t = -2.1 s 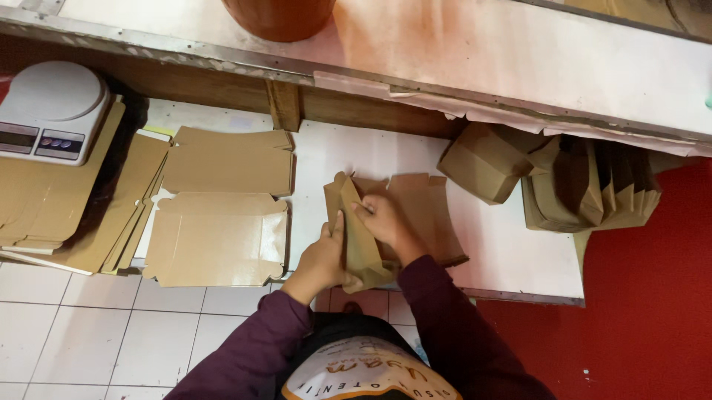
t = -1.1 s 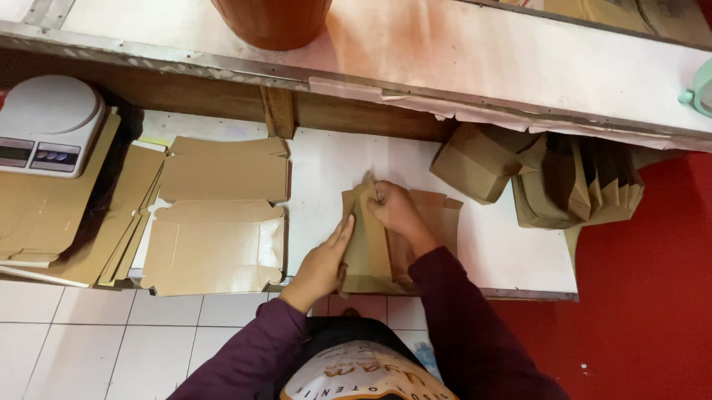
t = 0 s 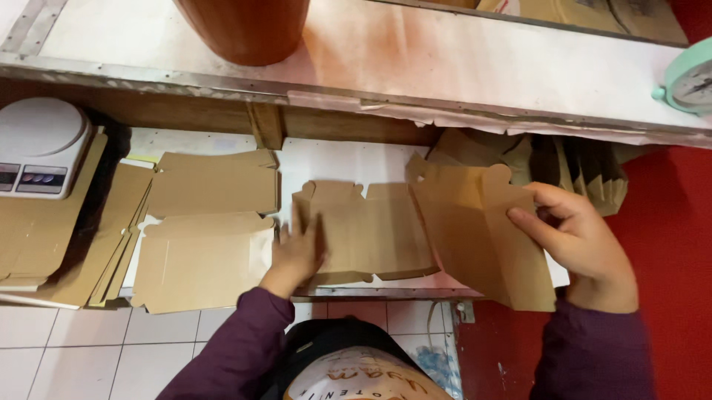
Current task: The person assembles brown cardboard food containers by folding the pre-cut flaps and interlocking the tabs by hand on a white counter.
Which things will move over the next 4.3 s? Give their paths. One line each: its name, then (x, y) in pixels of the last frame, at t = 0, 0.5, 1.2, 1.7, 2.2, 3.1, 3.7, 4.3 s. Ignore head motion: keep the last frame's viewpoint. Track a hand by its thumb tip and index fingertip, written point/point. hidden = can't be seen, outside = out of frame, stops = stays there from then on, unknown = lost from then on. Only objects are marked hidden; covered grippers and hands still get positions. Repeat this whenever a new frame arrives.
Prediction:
brown cardboard food container: (481, 233) (400, 232) (357, 239) (334, 252) (339, 260) (377, 211) (366, 195) (364, 194)
small pile of creased cardboard blanks: (365, 233) (415, 275) stops
left hand: (328, 262)/(317, 219) (413, 220)/(408, 204) (368, 198)/(373, 188) (360, 207)/(361, 206) (363, 225)/(362, 223) (349, 176)/(350, 158) (367, 215)/(362, 203) (365, 223)/(361, 216)
right hand: (514, 219)/(503, 204) (450, 218)/(447, 218) (406, 194)/(400, 182) (392, 224)/(374, 218) (394, 238)/(383, 232) (373, 251)/(373, 228) (383, 220)/(391, 218) (389, 220)/(397, 223)

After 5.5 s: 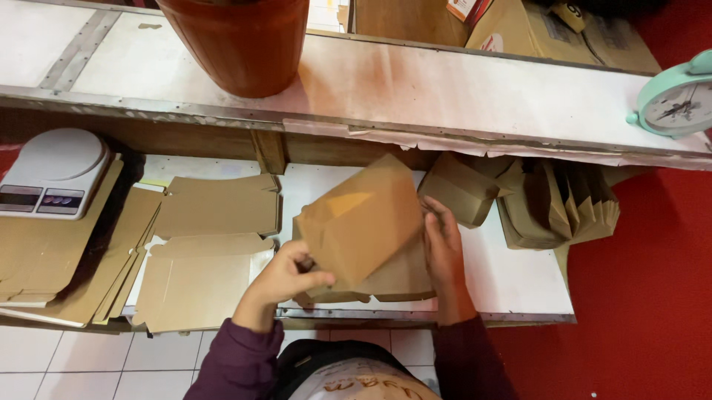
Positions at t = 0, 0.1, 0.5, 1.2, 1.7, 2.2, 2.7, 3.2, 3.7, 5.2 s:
brown cardboard food container: (362, 222) (362, 234) (346, 243) (345, 271) (356, 251) (348, 258) (348, 256) (339, 257) (336, 231) (320, 241)
left hand: (340, 288)/(338, 265) (326, 308)/(330, 286) (291, 274)/(294, 236) (350, 273)/(355, 268) (355, 252)/(360, 252) (351, 242)/(349, 249) (349, 250)/(351, 251) (347, 257)/(337, 263) (325, 235)/(327, 235) (351, 248)/(330, 237)
right hand: (430, 220)/(428, 205) (435, 222)/(426, 213) (405, 241)/(402, 251) (357, 276)/(369, 265) (379, 237)/(374, 219) (371, 247)/(364, 247) (376, 252)/(368, 254) (361, 262)/(366, 252) (342, 284)/(343, 262) (364, 251)/(370, 254)

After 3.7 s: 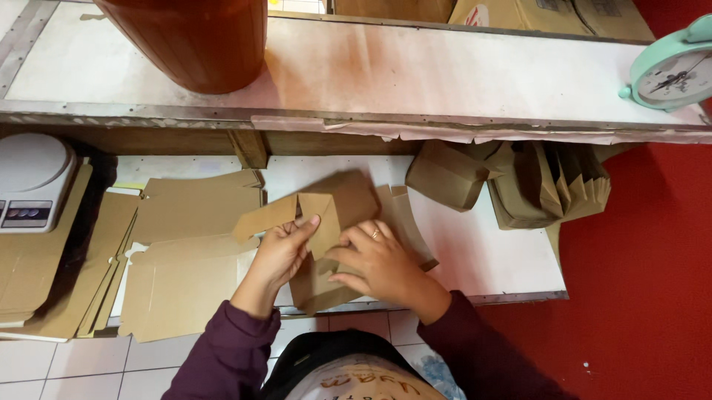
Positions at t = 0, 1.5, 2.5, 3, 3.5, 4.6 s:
brown cardboard food container: (323, 228) (306, 241) (336, 255) (342, 237) (335, 237) (322, 224)
left hand: (313, 232)/(315, 230) (338, 247)/(317, 234) (326, 219)/(324, 218) (335, 216)/(324, 213) (342, 224)/(344, 216) (343, 232)/(339, 222)
right hand: (331, 286)/(331, 261) (352, 249)/(358, 251) (359, 230)/(351, 223) (362, 215)/(362, 213) (353, 216)/(354, 215) (346, 231)/(349, 230)

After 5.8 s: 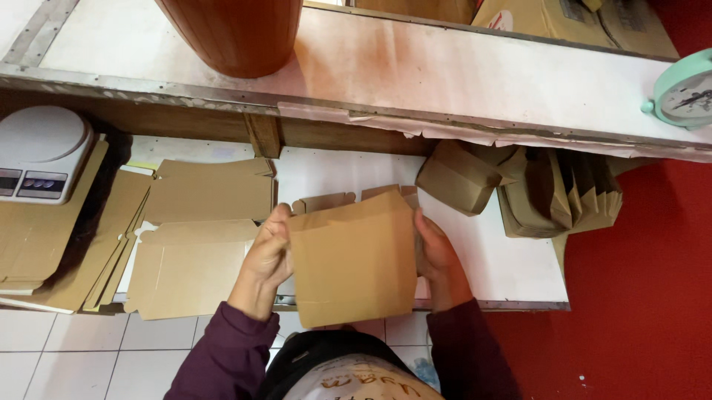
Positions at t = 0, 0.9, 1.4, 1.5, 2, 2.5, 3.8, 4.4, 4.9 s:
brown cardboard food container: (354, 261) (344, 249) (340, 239) (340, 239) (328, 232) (328, 234) (332, 228) (336, 224) (337, 222)
left hand: (286, 232)/(291, 232) (352, 232)/(348, 230) (375, 224)/(374, 220) (372, 216)/(376, 216) (364, 213)/(369, 214) (360, 219)/(366, 221) (347, 219)/(343, 221) (353, 228)/(351, 233) (345, 225)/(345, 228)
right hand: (418, 216)/(396, 212) (378, 229)/(374, 224) (378, 223)/(384, 221) (382, 214)/(388, 218) (369, 216)/(374, 216) (370, 215)/(369, 221) (363, 221)/(361, 197) (367, 214)/(358, 199) (361, 233)/(353, 200)

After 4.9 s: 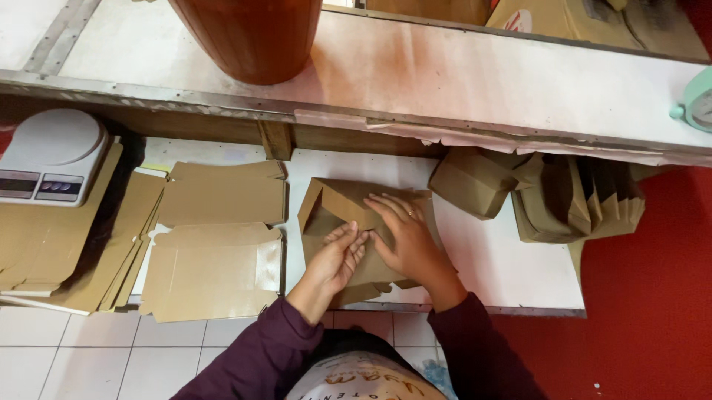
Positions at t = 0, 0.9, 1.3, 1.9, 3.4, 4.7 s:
brown cardboard food container: (350, 228) (378, 242) (374, 264) (373, 260) (368, 284) (429, 292)
left hand: (358, 230)/(358, 233) (333, 220)/(341, 220) (354, 246)/(336, 193) (324, 216)/(327, 173) (343, 225)/(340, 224) (430, 225)/(430, 236)
right hand: (376, 240)/(367, 207) (428, 242)/(421, 216) (435, 230)/(426, 208) (425, 241)/(432, 191) (415, 228)/(406, 226) (500, 253)/(491, 271)

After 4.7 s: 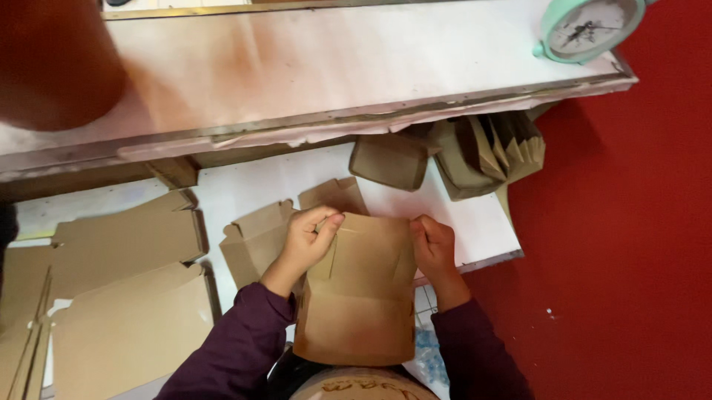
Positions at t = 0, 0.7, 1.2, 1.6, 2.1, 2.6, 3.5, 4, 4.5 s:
brown cardboard food container: (358, 287) (407, 198) (393, 172) (391, 170) (394, 180) (401, 206) (401, 206) (403, 208) (408, 204)
small stack of nested cardboard containers: (389, 161) (389, 161) (394, 156) (397, 153) (400, 149) (404, 162) (411, 161) (420, 163) (425, 155)
left hand: (341, 220)/(343, 231) (349, 179)/(338, 168) (353, 159)/(354, 154) (360, 180)/(355, 167) (370, 184)/(363, 192) (365, 207)/(366, 210) (366, 211)/(364, 211) (372, 215)/(355, 202) (383, 172)/(361, 141)
right hand: (419, 226)/(417, 246) (442, 234)/(443, 214) (426, 186)/(430, 173) (423, 170)/(423, 171) (437, 173)/(426, 174) (439, 216)/(436, 216) (434, 212)/(438, 208) (439, 213)/(441, 222) (451, 187)/(466, 166)

